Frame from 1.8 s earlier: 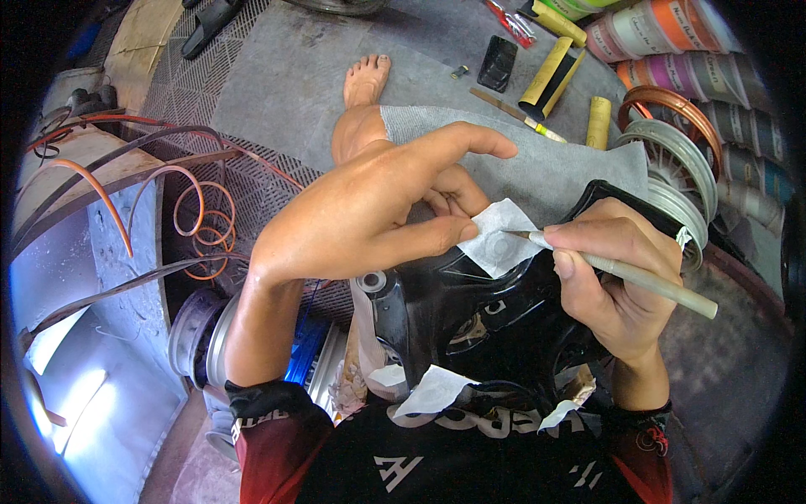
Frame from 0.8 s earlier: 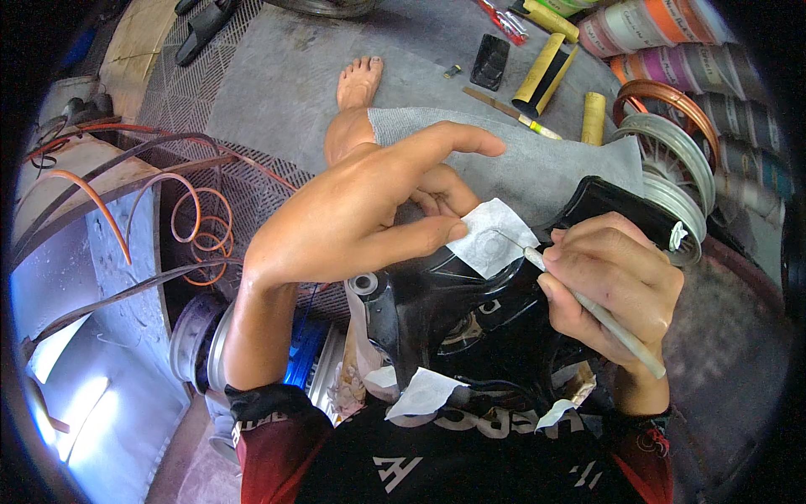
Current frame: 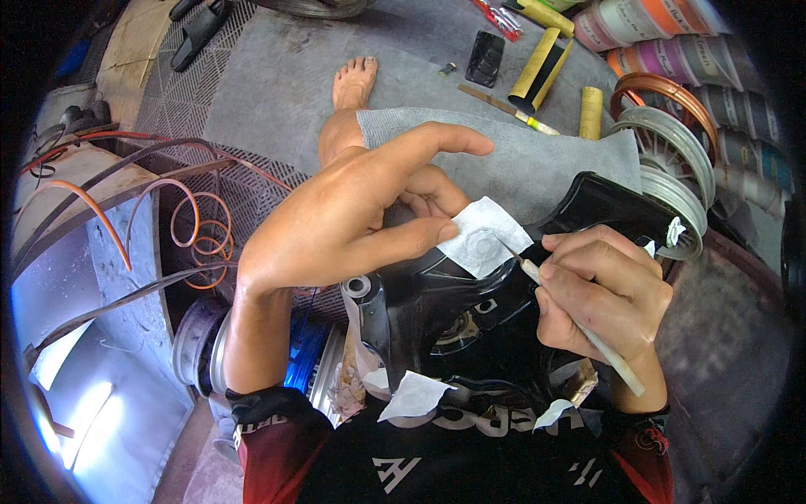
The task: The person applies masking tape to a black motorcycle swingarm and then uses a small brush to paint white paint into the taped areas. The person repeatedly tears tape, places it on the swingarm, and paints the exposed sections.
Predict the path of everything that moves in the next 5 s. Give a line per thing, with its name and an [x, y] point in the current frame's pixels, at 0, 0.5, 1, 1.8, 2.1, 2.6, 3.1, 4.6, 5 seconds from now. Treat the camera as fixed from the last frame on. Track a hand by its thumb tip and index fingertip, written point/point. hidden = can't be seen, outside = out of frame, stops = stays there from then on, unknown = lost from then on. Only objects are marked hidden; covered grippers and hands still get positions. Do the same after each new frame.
craft knife with pale handle: [569, 312] [562, 323] [545, 332] [518, 346] [515, 347] [519, 347] [530, 346] [535, 338] [546, 337]
right hand: [537, 280]/[547, 277] [520, 297]/[535, 284] [506, 298]/[518, 287] [499, 307]/[505, 299] [497, 311]/[507, 312] [505, 312]/[511, 319] [504, 308]/[505, 312] [504, 313]/[510, 311] [514, 313]/[514, 312]

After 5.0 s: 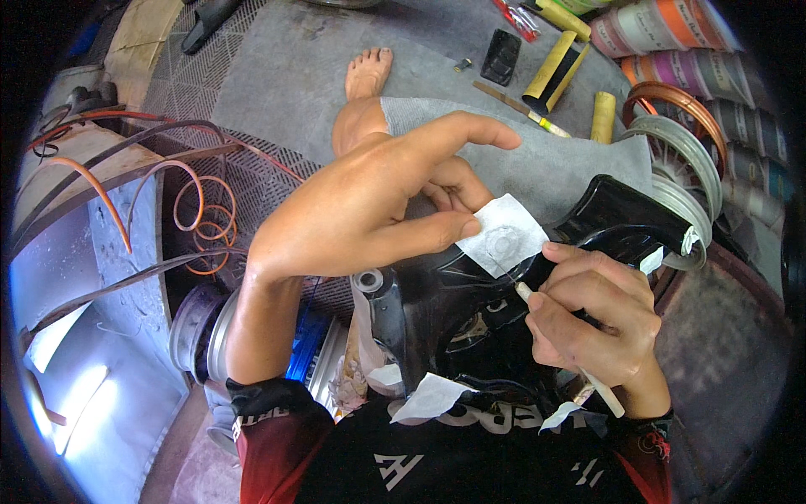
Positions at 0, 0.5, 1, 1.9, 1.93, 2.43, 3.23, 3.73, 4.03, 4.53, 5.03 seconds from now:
craft knife with pale handle: [560, 338] [576, 328] [574, 326] [599, 306] [598, 305] [588, 312] [607, 302] [618, 282] [623, 283] [611, 289] [624, 267]
right hand: [528, 313]/[531, 312] [539, 316]/[548, 302] [540, 308]/[540, 299] [558, 291]/[558, 283] [557, 292]/[559, 283] [542, 305]/[545, 287] [561, 291]/[565, 281] [571, 275]/[567, 263] [567, 278]/[567, 263] [558, 280]/[558, 267] [568, 263]/[569, 252]

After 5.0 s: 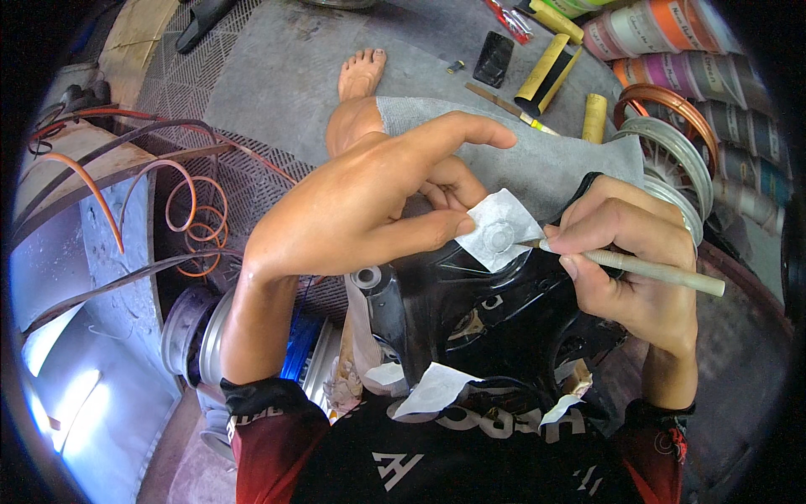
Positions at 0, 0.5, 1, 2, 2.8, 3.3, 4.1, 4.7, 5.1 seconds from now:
craft knife with pale handle: [620, 262] [616, 270] [622, 246] [617, 201] [612, 186] [625, 201] [606, 209] stops
right hand: [564, 259]/[565, 248] [559, 267]/[556, 251] [564, 253]/[568, 235] [564, 230]/[563, 200] [557, 217]/[555, 180] [568, 221]/[563, 185] [548, 230]/[548, 196] [546, 227]/[545, 193] [551, 224]/[548, 191]

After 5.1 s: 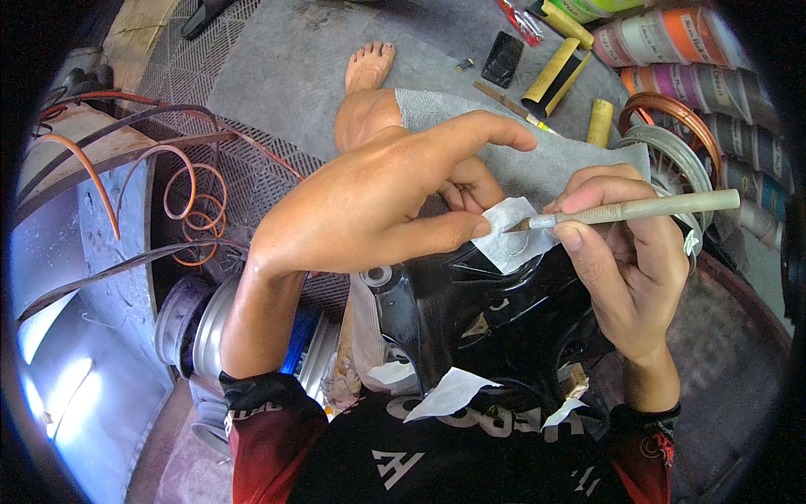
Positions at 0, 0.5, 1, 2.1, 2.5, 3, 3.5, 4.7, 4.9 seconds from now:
craft knife with pale handle: [622, 210] [627, 215] [623, 220] [626, 233] [621, 246] [621, 223] [620, 210] stops
right hand: [566, 228]/[566, 195] [571, 226]/[575, 197] [562, 231]/[568, 201] [560, 243]/[568, 211] [549, 252]/[558, 227] [546, 236]/[554, 211] [550, 229]/[556, 200] stops

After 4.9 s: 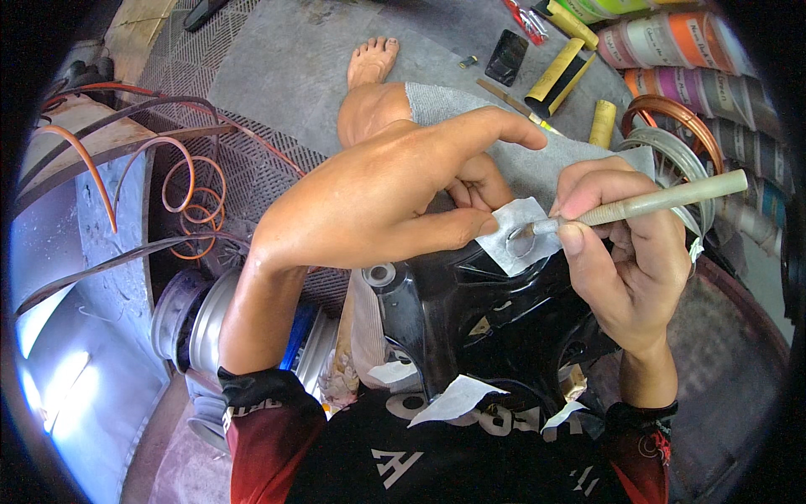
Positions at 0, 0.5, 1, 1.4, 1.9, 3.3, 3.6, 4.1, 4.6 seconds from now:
craft knife with pale handle: [630, 208] [629, 198] [623, 209] [639, 194] [675, 196] [730, 312] [725, 385] [736, 404] [721, 379]
square piece of white masking tape: [518, 235] [519, 236] [516, 235] [521, 236] [528, 231] [679, 455] outside outside outside
small round white tape cutout: hidden hidden hidden hidden hidden hidden [671, 424] [678, 447] [698, 360]
right hand: [559, 226]/[565, 198] [562, 221]/[567, 191] [553, 227]/[560, 203] [569, 209]/[576, 181] [607, 210]/[626, 191] [703, 324]/[705, 291] [676, 433]/[679, 403] [689, 447]/[691, 430] [701, 364]/[714, 354]

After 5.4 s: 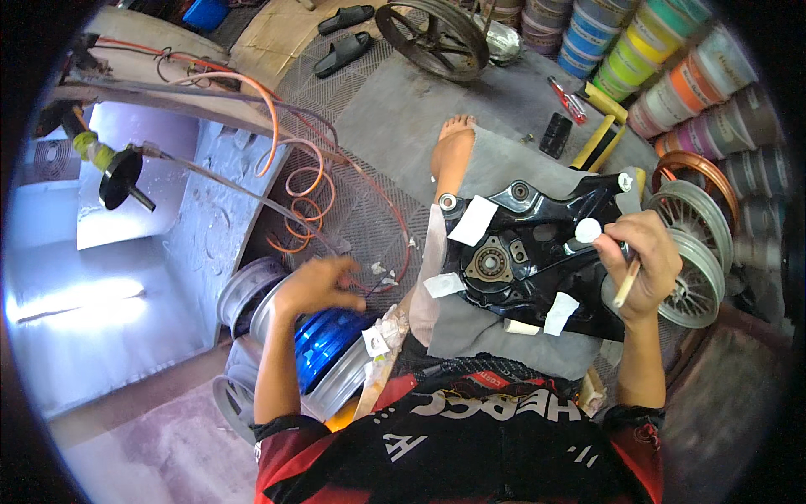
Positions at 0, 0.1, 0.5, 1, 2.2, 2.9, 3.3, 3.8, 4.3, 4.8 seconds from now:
craft knife with pale handle: [628, 277] [614, 288] [619, 291] [613, 268] [581, 257] [547, 246] [548, 244] [551, 240] [565, 226] [579, 224]
small round white tape cutout: [587, 231] [578, 235] [576, 235] [556, 202] [518, 206] [521, 202] stops
left hand: [364, 303]/[356, 274] [382, 246]/[378, 226] [560, 209]/[561, 196] [545, 189]/[540, 184] [511, 193]/[511, 184] [507, 193]/[510, 181] [505, 187]/[508, 181] [499, 180]/[503, 172] [502, 192]/[507, 175] [519, 202]/[518, 181]
right hand: [584, 239]/[612, 227] [573, 241]/[603, 231] [567, 239]/[601, 225] [573, 220]/[606, 205] [548, 257]/[555, 232] [521, 263]/[537, 241] [519, 258]/[538, 238] [519, 255]/[536, 234] [527, 249]/[545, 216] [559, 222]/[560, 205]

